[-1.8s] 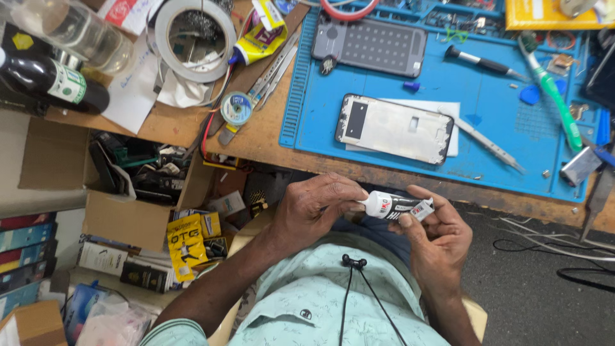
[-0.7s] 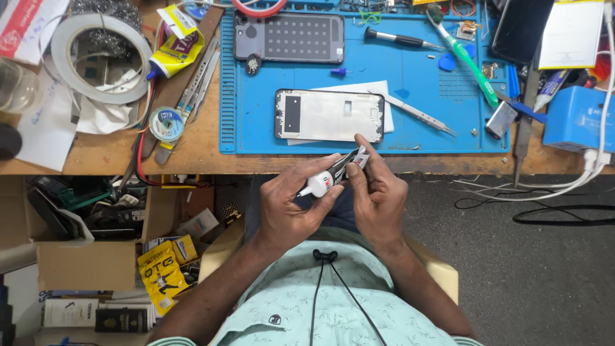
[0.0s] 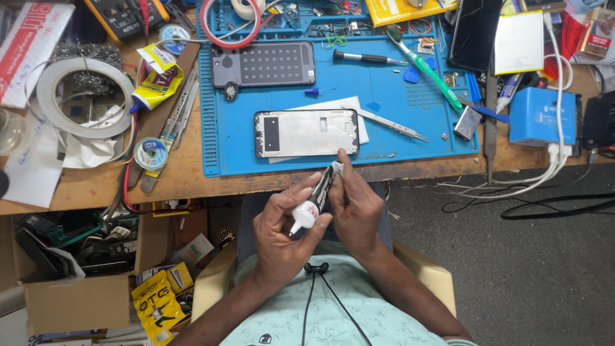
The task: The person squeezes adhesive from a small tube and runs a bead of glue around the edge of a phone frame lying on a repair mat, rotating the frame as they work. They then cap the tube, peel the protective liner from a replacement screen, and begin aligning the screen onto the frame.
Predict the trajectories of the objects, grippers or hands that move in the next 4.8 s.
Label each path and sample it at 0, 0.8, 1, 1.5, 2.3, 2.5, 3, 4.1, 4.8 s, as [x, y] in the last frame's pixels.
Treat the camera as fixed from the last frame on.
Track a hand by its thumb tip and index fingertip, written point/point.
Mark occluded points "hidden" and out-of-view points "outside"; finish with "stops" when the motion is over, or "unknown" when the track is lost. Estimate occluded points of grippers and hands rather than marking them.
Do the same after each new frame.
small white and black glue tube: [318, 196] [315, 196] [328, 179] [352, 140] [279, 112] [277, 112] stops
left hand: [324, 217]/[307, 192] [315, 217]/[304, 184] [301, 214]/[280, 151] [266, 169]/[243, 92] [255, 171]/[219, 83] stops
right hand: [335, 179]/[341, 151] [328, 204]/[334, 185] [337, 188]/[337, 172] [354, 148]/[362, 127] [279, 116]/[280, 104] [277, 114]/[278, 103] [278, 114]/[279, 103] [277, 111]/[279, 101] [274, 107]/[276, 99]

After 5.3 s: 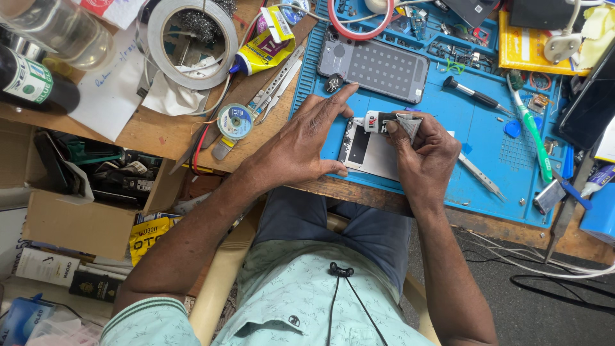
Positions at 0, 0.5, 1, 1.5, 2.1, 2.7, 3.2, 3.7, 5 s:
small white and black glue tube: [391, 123] [394, 123] [392, 122] [389, 132] [388, 135] [390, 134] [391, 134] [396, 137] [402, 136]
right hand: [389, 122]/[394, 116] [391, 124]/[395, 120] [391, 123]/[395, 119] [388, 134]/[396, 124] [384, 137]/[394, 132] [386, 135]/[396, 131] [387, 136]/[398, 132] [391, 134]/[401, 132] [397, 137]/[408, 135]

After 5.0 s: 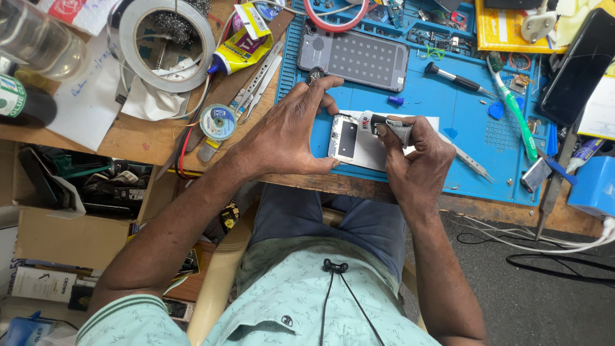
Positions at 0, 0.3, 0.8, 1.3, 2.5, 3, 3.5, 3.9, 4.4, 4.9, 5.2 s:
small white and black glue tube: [384, 125] [386, 125] [385, 125] [389, 126] [398, 129] [400, 129] [404, 129] [406, 130] [408, 130] [412, 132] [414, 133]
left hand: [333, 162]/[340, 78] [333, 162]/[339, 80] [333, 162]/[340, 83] [334, 162]/[342, 85] [334, 163]/[343, 89] stops
right hand: [379, 126]/[390, 123] [380, 126]/[392, 123] [381, 126]/[392, 124] [384, 127]/[396, 127] [392, 128]/[408, 130] [394, 128]/[407, 131] [399, 128]/[410, 131] [401, 127]/[411, 130] [404, 129]/[414, 130] [409, 129]/[418, 130] [410, 130]/[421, 134]

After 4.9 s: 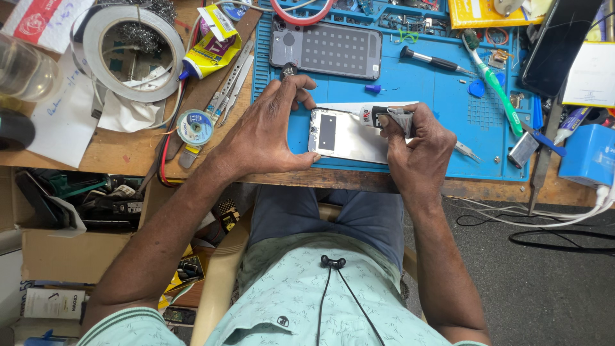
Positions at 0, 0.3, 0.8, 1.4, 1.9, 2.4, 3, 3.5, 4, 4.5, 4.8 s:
small white and black glue tube: [385, 118] [387, 119] [393, 119] [400, 121] [408, 122] [409, 124] [408, 125] [410, 125] [415, 125] [418, 125] [427, 127]
right hand: [382, 116]/[391, 116] [384, 116]/[395, 119] [389, 117]/[399, 118] [396, 119]/[407, 121] [402, 119]/[413, 121] [405, 124]/[415, 122] [404, 122]/[413, 119] [407, 122]/[415, 120] [410, 122]/[419, 122] [416, 123]/[424, 122] [421, 126]/[430, 124]

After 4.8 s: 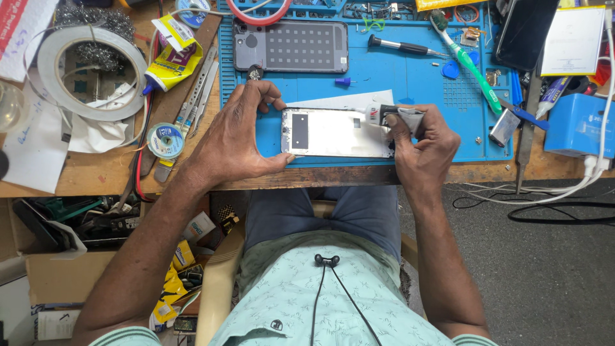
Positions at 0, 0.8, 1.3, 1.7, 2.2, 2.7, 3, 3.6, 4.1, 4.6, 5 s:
small white and black glue tube: [394, 116] [386, 117] [389, 117] [393, 117] [394, 118] [393, 117] [396, 118] [398, 118] [400, 118] [403, 118] [408, 119]
right hand: [388, 116]/[397, 113] [381, 115]/[390, 112] [386, 114]/[394, 114] [389, 114]/[398, 114] [390, 117]/[399, 105] [387, 120]/[395, 105] [391, 117]/[398, 108] [393, 117]/[400, 110] [395, 116]/[402, 110] [398, 117]/[406, 110] [403, 117]/[411, 111]

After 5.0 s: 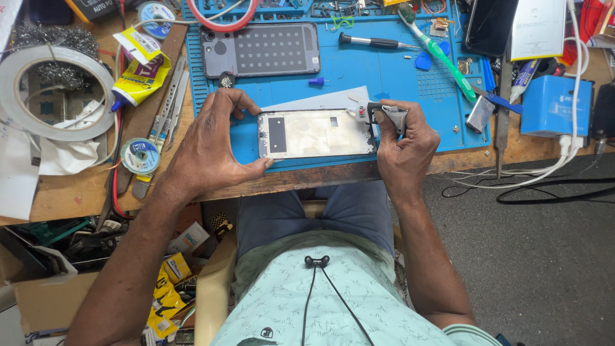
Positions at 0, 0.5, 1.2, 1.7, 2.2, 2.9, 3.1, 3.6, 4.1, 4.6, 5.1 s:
small white and black glue tube: [381, 114] [382, 115] [394, 114] [400, 112] [403, 112] [402, 111] [406, 113] [400, 114] stops
phone frame with silver plate: [315, 134] [315, 134] [321, 133] [327, 131] [327, 132] [326, 144] [324, 141] stops
left hand: [265, 163]/[248, 105] [265, 162]/[249, 107] [279, 163]/[257, 102] [289, 160]/[263, 103] [288, 162]/[262, 108] [294, 176]/[259, 128] [291, 174]/[254, 129] [290, 171]/[253, 123] [288, 171]/[252, 124] [288, 170]/[251, 128] [289, 172]/[251, 130]
right hand: [376, 113]/[384, 105] [376, 115]/[383, 109] [388, 112]/[394, 107] [395, 109]/[402, 104] [399, 108]/[403, 105] [399, 108]/[402, 105] [401, 111]/[405, 106] [395, 112]/[401, 108] stops

